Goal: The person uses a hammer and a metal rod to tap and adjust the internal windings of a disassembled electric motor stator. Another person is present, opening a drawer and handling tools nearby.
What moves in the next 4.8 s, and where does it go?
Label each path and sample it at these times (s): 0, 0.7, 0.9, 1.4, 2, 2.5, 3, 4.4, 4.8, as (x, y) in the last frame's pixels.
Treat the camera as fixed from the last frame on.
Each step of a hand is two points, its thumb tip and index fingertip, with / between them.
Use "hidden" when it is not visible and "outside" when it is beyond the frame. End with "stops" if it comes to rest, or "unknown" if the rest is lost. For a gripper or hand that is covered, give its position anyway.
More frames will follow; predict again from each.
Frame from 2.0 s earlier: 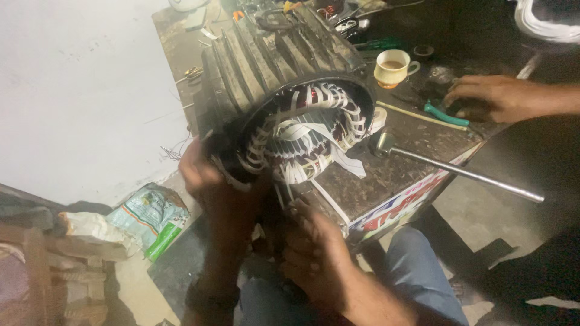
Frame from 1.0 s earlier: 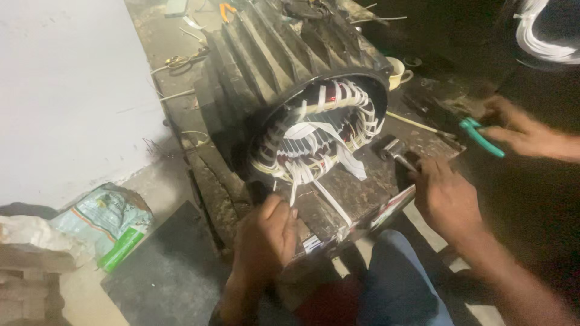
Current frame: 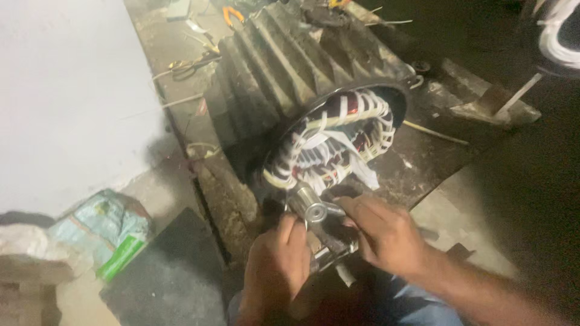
metal-handled hammer: (362, 220) (358, 223) (367, 225) (358, 239) (357, 222) (434, 238) (462, 182) stops
white binding tape: (288, 206) (308, 206) (308, 207) (307, 209) (305, 213) (303, 219) (320, 194) (318, 182) (309, 178)
left hand: (306, 241)/(303, 240) (307, 240)/(303, 242) (304, 242)/(299, 244) (309, 245)/(300, 233) (306, 237)/(300, 243) (308, 241)/(301, 234) (348, 224)/(325, 196) (303, 180)/(237, 124) (308, 179)/(243, 125)
right hand: (356, 221)/(340, 204) (350, 201)/(331, 210) (354, 213)/(340, 203) (326, 255)/(323, 238) (366, 201)/(341, 198) (412, 220)/(399, 207) (385, 192)/(375, 187) (334, 192)/(331, 187) (314, 196)/(306, 198)

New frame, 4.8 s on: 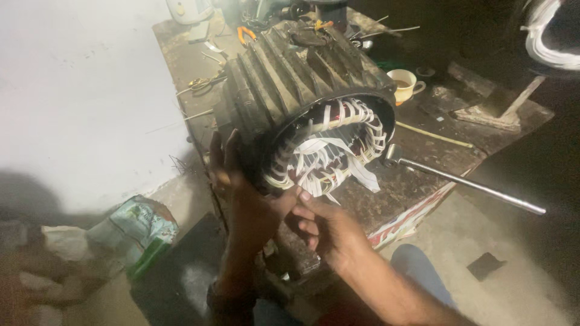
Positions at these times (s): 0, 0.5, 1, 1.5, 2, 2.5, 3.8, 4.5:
metal-handled hammer: (460, 180) (460, 180) (460, 180) (460, 180) (460, 180) (460, 180) (386, 250) (350, 257)
white binding tape: (301, 181) (295, 187) (299, 183) (301, 186) (302, 189) (311, 209) (325, 199) (328, 205)
left hand: (298, 182)/(236, 135) (292, 181)/(263, 146) (295, 185)/(230, 138) (295, 183)/(233, 139) (297, 191)/(232, 142) (302, 187)/(236, 137) (338, 238)/(334, 235) (341, 240)/(333, 240)
right hand: (308, 198)/(302, 201) (306, 202)/(305, 189) (322, 215)/(310, 203) (324, 193)/(324, 179) (310, 202)/(315, 208) (333, 219)/(329, 239) (375, 261)/(377, 243) (348, 250)/(335, 231)

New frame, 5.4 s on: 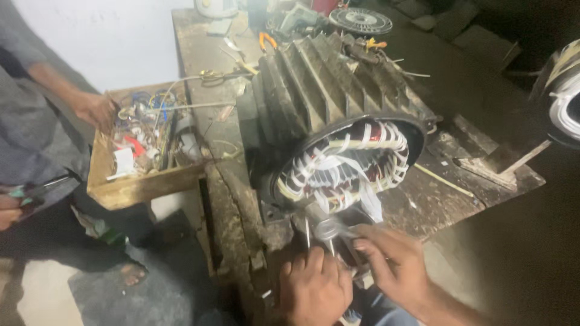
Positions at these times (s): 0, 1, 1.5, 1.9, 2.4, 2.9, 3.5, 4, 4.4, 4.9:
metal-handled hammer: (373, 243) (361, 227) (370, 224) (366, 229) (378, 215) (371, 241) (369, 254) (369, 243) (449, 251) (461, 236)
white binding tape: (324, 231) (321, 210) (327, 208) (326, 219) (328, 222) (320, 213) (323, 228) (322, 216) (326, 225) (304, 220)
left hand: (342, 262)/(332, 265) (338, 264)/(327, 257) (343, 258)/(332, 262) (339, 260)/(329, 269) (342, 264)/(331, 268) (338, 264)/(329, 262) (339, 262)/(330, 262) (340, 263)/(328, 249) (339, 265)/(330, 264) (305, 240)/(301, 226)
right hand: (359, 239)/(355, 228) (353, 260)/(341, 235) (353, 240)/(356, 217) (371, 216)/(360, 214) (368, 203)/(352, 214) (358, 243)/(356, 227) (355, 255)/(351, 233) (352, 251)/(354, 227) (422, 244)/(425, 231) (358, 245)/(347, 227)

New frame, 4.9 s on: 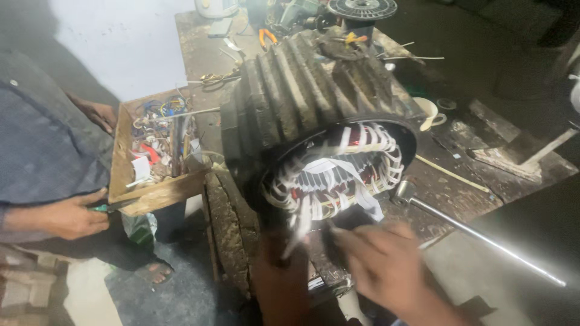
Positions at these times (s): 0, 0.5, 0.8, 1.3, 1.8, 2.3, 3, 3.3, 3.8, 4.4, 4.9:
metal-handled hammer: (476, 233) (476, 233) (476, 233) (476, 233) (476, 233) (476, 233) (476, 233) (476, 233) (476, 233) (474, 231) (385, 265)
white binding tape: (300, 226) (292, 216) (291, 217) (298, 219) (303, 217) (294, 215) (292, 220) (296, 220) (298, 223) (321, 228) (312, 213)
left hand: (302, 247)/(298, 232) (298, 223)/(294, 216) (296, 225)/(295, 221) (302, 222)/(294, 227) (301, 227)/(295, 214) (294, 221)/(292, 222) (294, 224)/(293, 219) (296, 226)/(297, 220) (296, 234)/(289, 228) (339, 270)/(328, 272) (348, 256)/(329, 241)
right hand: (355, 251)/(341, 232) (320, 235)/(306, 215) (318, 239)/(306, 217) (315, 224)/(314, 214) (322, 228)/(319, 207) (312, 225)/(321, 202) (314, 224)/(315, 205) (318, 224)/(306, 188) (317, 213)/(308, 200) (429, 215)/(439, 192) (369, 277)/(362, 252)

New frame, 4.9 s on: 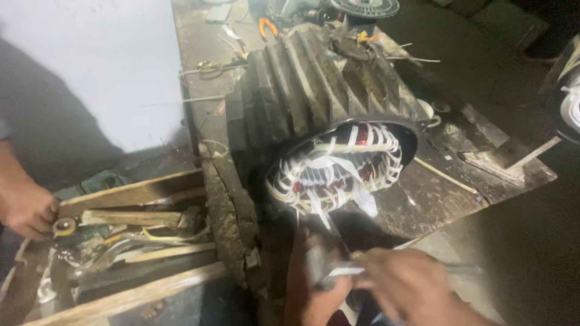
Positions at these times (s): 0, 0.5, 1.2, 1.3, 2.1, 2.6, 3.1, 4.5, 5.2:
metal-handled hammer: (391, 269) (385, 249) (384, 238) (373, 228) (478, 239) stops
white binding tape: (320, 213) (325, 215) (329, 221) (334, 221) (329, 218) (328, 223) (334, 190) stops
left hand: (352, 257)/(335, 242) (349, 263)/(346, 256) (351, 259)/(338, 245) (354, 258)/(343, 246) (344, 245)/(333, 229) (343, 251)/(341, 231) (288, 214)/(237, 184) (316, 207)/(242, 165) (320, 211)/(249, 168)
right hand: (373, 280)/(369, 254) (358, 259)/(348, 236) (366, 213)/(360, 222) (362, 217)/(356, 228) (431, 231)/(430, 209) (347, 237)/(335, 220) (335, 193)/(331, 200) (322, 228)/(326, 221) (329, 223)/(321, 224)

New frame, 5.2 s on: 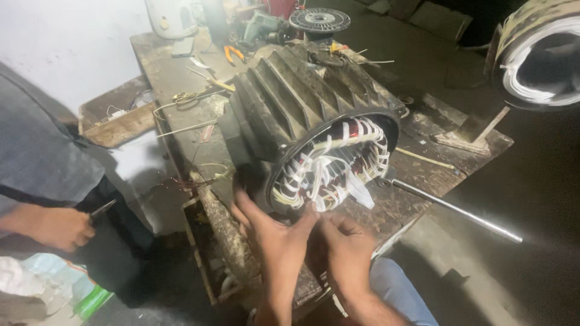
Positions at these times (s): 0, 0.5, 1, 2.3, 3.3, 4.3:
white binding tape: (316, 186) (315, 186) (313, 187) (311, 188) (314, 196) (327, 226)
left hand: (312, 207)/(238, 181) (311, 203)/(234, 177) (309, 203)/(231, 174) (307, 204)/(234, 174) (309, 203)/(237, 174) (318, 223)/(296, 206)
right hand: (322, 217)/(314, 220) (322, 220)/(322, 215) (323, 206)/(324, 199) (340, 232)/(335, 219) (330, 206)/(330, 206) (360, 245)/(365, 271)

